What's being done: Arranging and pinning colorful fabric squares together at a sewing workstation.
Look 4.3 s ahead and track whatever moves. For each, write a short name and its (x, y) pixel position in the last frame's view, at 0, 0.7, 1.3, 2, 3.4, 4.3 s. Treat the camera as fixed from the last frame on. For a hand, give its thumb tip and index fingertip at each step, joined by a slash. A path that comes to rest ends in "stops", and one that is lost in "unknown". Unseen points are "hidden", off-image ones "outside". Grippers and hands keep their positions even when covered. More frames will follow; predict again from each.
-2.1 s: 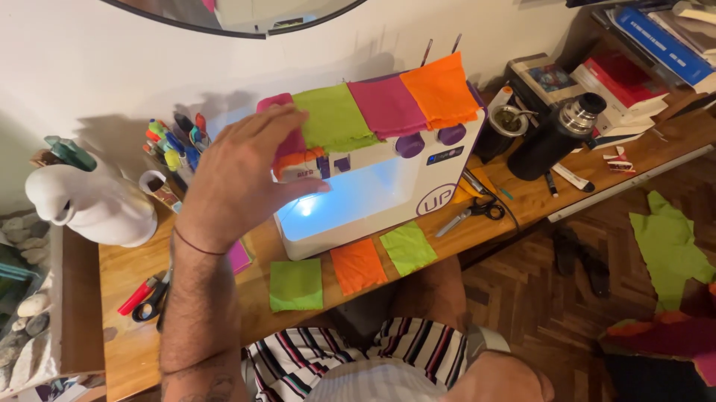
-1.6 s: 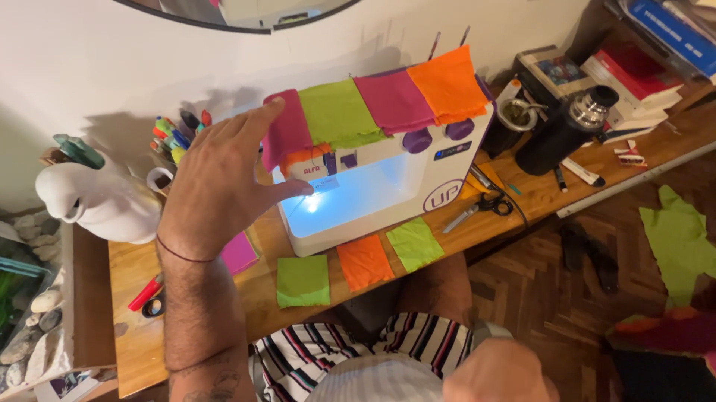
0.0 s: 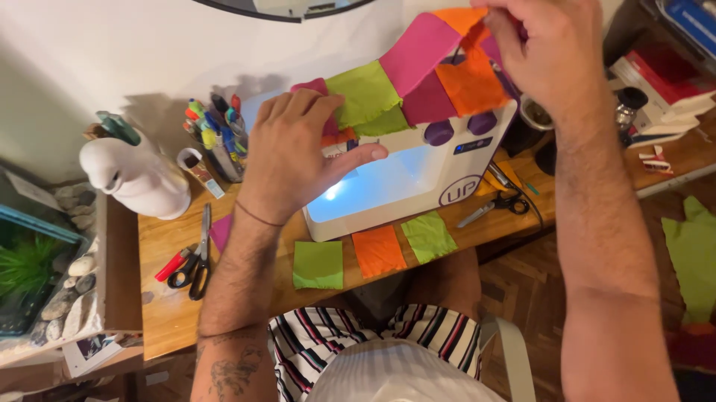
orange, magenta and green patchwork strip: (394, 74) (304, 159) (244, 355) (361, 318) (338, 366) (356, 356)
magenta fabric square: hidden (432, 161) (287, 274) (259, 279) stops
left hand: (384, 157)/(343, 103) (198, 197)/(236, 177) (241, 357)/(244, 343) (337, 315)/(341, 325) (322, 362)/(330, 350) (353, 387)/(330, 370)
right hand: (489, 19)/(479, 12) (380, 122)/(396, 138) (267, 274)/(257, 252) (371, 309)/(357, 276) (385, 366)/(362, 316) (360, 317)/(355, 312)

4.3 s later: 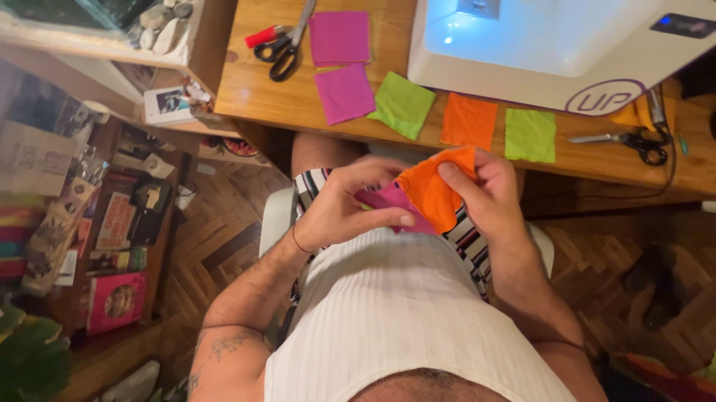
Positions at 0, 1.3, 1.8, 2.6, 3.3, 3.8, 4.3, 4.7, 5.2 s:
orange, magenta and green patchwork strip: (423, 195) (568, 112) (527, 102) (520, 152) (507, 174) stops
teal-handled seam ripper: (684, 145) outside (596, 143) (624, 101) (607, 148) (610, 149) (612, 152) (601, 146) (598, 139)
left hand: (412, 215)/(396, 191) (553, 145)/(567, 77) (507, 144)/(530, 75) (518, 162)/(537, 138) (519, 166)/(535, 139) (520, 163)/(535, 138) (522, 164)/(535, 142) (520, 166)/(534, 141) (516, 158)/(524, 139)
right hand: (441, 166)/(435, 161) outside (592, 161)/(585, 150) (658, 129)/(629, 118) (622, 165)/(590, 166) (627, 165)/(595, 168) (619, 169)/(590, 171) (611, 160)/(580, 162) (607, 153)/(584, 150)

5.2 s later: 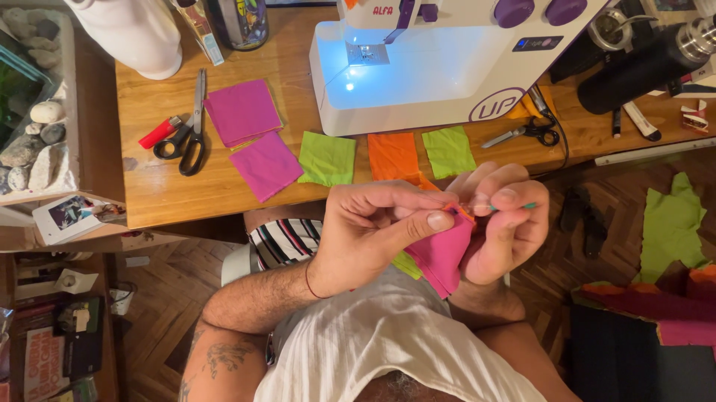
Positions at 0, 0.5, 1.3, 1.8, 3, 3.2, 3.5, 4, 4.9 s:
orange, magenta and green patchwork strip: (441, 246) (438, 245) (438, 245) (439, 246) (451, 204) (444, 204) (456, 193) (447, 172) (446, 153)
teal-handled seam ripper: (503, 208) (507, 218) (498, 200) (488, 197) (534, 184) (504, 152) (510, 136) (469, 196) (446, 191)
left hand: (443, 227)/(444, 207) (442, 223)/(443, 207) (443, 224)/(447, 201) (444, 221)/(448, 201) (443, 189)/(447, 174) (448, 184)/(447, 167) (452, 181)/(450, 164) (440, 171)/(440, 163) (432, 180)/(433, 169)
right hand: (515, 210)/(495, 205) (517, 230)/(502, 218) (510, 200)/(491, 207) (499, 197)/(480, 204) (538, 179)/(527, 166) (506, 152)/(496, 140) (516, 138)/(501, 129) (458, 190)/(469, 188) (435, 190)/(447, 192)

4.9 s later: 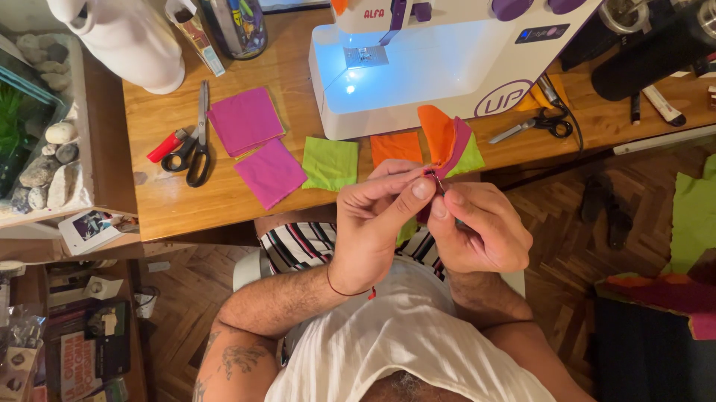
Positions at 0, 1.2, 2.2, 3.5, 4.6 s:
orange, magenta and green patchwork strip: (444, 156) (436, 148) (436, 140) (431, 144) (462, 204)
teal-handled seam ripper: (446, 194) (452, 202) (493, 164) (445, 200) (496, 137)
left hand: (430, 185)/(432, 173) (432, 184)/(426, 165) (432, 178)/(433, 169) (419, 173)/(421, 168) (453, 183)/(458, 178)
right hand: (436, 193)/(447, 195) (436, 195)/(447, 198) (483, 130)/(487, 133) (429, 177)/(437, 177) (487, 131)/(487, 121)

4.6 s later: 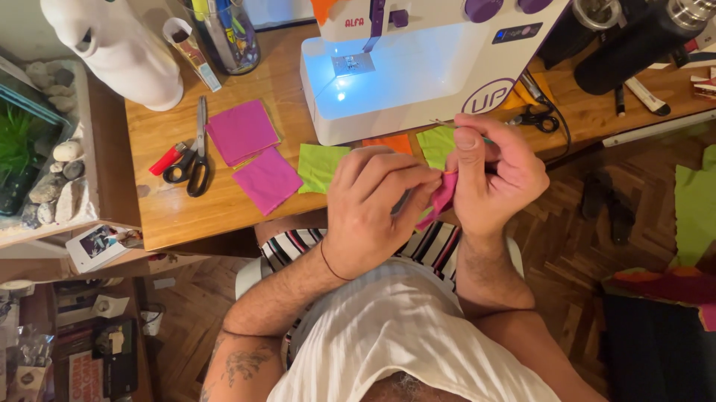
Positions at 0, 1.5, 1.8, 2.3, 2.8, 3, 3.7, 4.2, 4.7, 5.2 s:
orange, magenta and green patchwork strip: (442, 197) (437, 216) (425, 205) (451, 222) (437, 221) (431, 233) (428, 228) (422, 215) (439, 206) (414, 174)
teal-handled seam ripper: (470, 132) (439, 157) (431, 155) (471, 154) (466, 162) (456, 165) (445, 167) (431, 166) (461, 151) (487, 158)
left hand: (432, 177)/(435, 172) (418, 186)/(420, 191) (399, 169)/(401, 174) (367, 152)/(366, 131) (410, 180)/(408, 184) (361, 137)/(363, 144) (423, 208)/(423, 203) (388, 170)/(393, 178) (435, 221)/(428, 200) (437, 175)/(416, 175)
right hand: (461, 127)/(461, 117) (432, 151)/(432, 144) (427, 148)/(428, 145) (474, 151)/(474, 142) (465, 162)/(466, 148) (463, 167)/(465, 157) (446, 166)/(447, 159) (436, 169)/(439, 160) (466, 153)/(467, 143) (478, 152)/(480, 144)

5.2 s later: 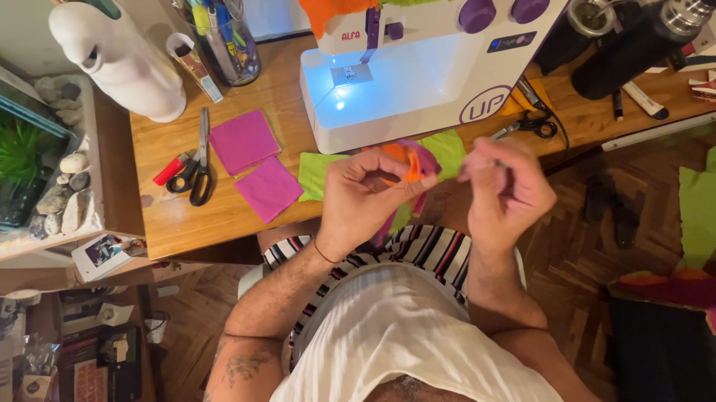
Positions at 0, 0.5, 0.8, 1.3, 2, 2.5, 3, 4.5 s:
orange, magenta and green patchwork strip: (412, 179) (415, 220) (414, 186) (426, 216) (419, 230) (432, 229) (432, 234) (433, 228)
teal-handled seam ripper: (483, 162) (480, 165) (477, 166) (474, 169) (464, 211) (493, 201) (490, 199) (468, 199)
left hand: (434, 180)/(414, 179) (414, 187)/(395, 186) (416, 168)/(420, 156) (420, 174)/(430, 185) (421, 184)/(428, 200) (431, 191)/(439, 201) (429, 193)/(436, 203) (434, 195)/(443, 204)
right hand: (474, 156)/(476, 149) (428, 172)/(433, 160) (444, 151)/(443, 133) (469, 174)/(462, 160) (463, 218)/(444, 209) (507, 203)/(472, 202) (506, 199)/(472, 203) (464, 200)/(448, 201)

